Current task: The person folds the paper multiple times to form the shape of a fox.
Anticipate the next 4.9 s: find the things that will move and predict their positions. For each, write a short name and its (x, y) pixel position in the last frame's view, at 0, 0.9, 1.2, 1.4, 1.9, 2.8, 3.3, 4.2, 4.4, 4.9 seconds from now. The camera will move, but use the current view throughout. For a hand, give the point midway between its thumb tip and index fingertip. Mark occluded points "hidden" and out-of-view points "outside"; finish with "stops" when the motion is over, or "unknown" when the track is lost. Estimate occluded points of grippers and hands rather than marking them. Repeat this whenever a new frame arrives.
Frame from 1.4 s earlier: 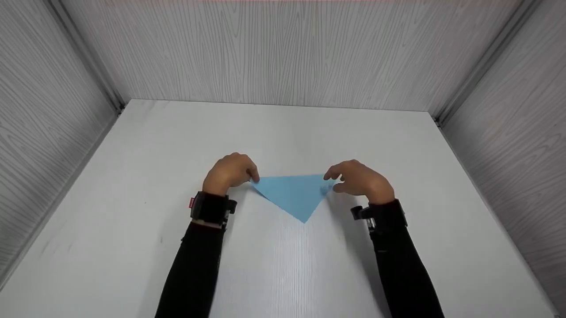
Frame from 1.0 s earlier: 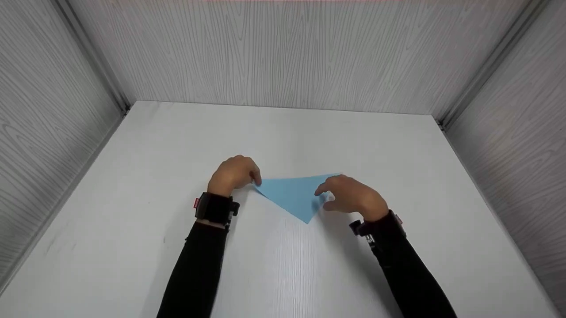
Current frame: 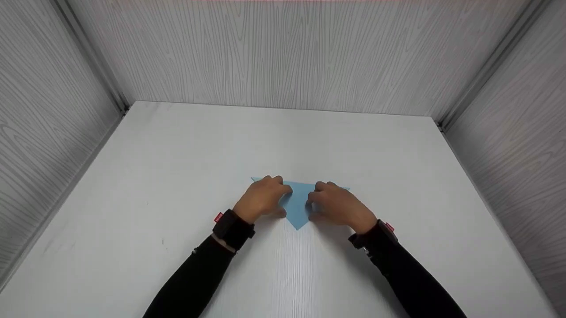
left hand: (282, 199) (281, 201) (281, 201) (281, 201) (280, 199) (280, 199) (281, 198) (290, 190) (291, 193) (288, 196)
right hand: (308, 207) (305, 203) (304, 203) (304, 203) (305, 202) (313, 204) (313, 199) stops

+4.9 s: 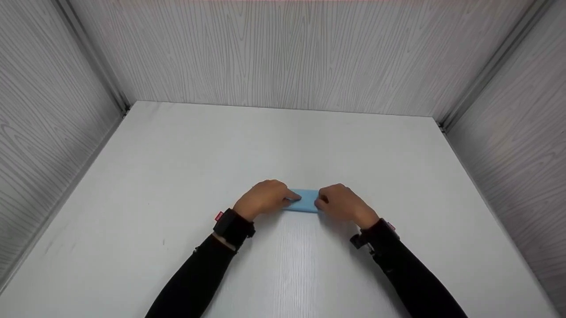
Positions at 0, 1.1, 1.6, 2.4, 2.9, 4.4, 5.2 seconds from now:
left hand: (290, 197) (290, 197) (290, 197) (291, 197) (292, 196) (296, 207) (295, 210)
right hand: (317, 200) (316, 199) (316, 200) (316, 199) (308, 193) (309, 196) (312, 197)

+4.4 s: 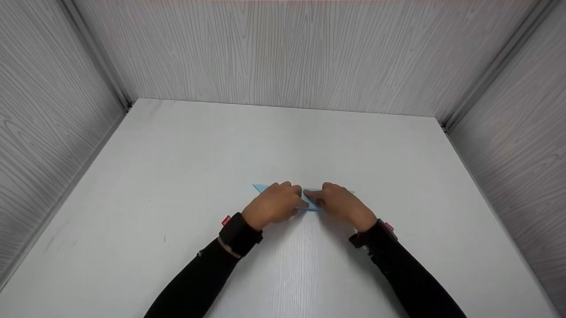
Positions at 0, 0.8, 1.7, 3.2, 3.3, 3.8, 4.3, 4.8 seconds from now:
left hand: (297, 206) (296, 209) (292, 208) (281, 208) (279, 208) (272, 209) (264, 207) (279, 195)

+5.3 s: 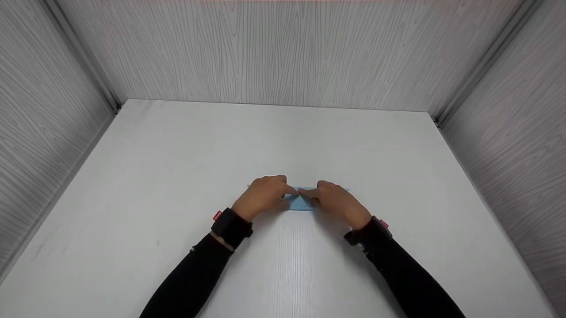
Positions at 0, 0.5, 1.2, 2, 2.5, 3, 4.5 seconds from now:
right hand: (303, 193) (302, 193) (295, 196) (307, 194) (316, 195) (321, 194) (332, 190)

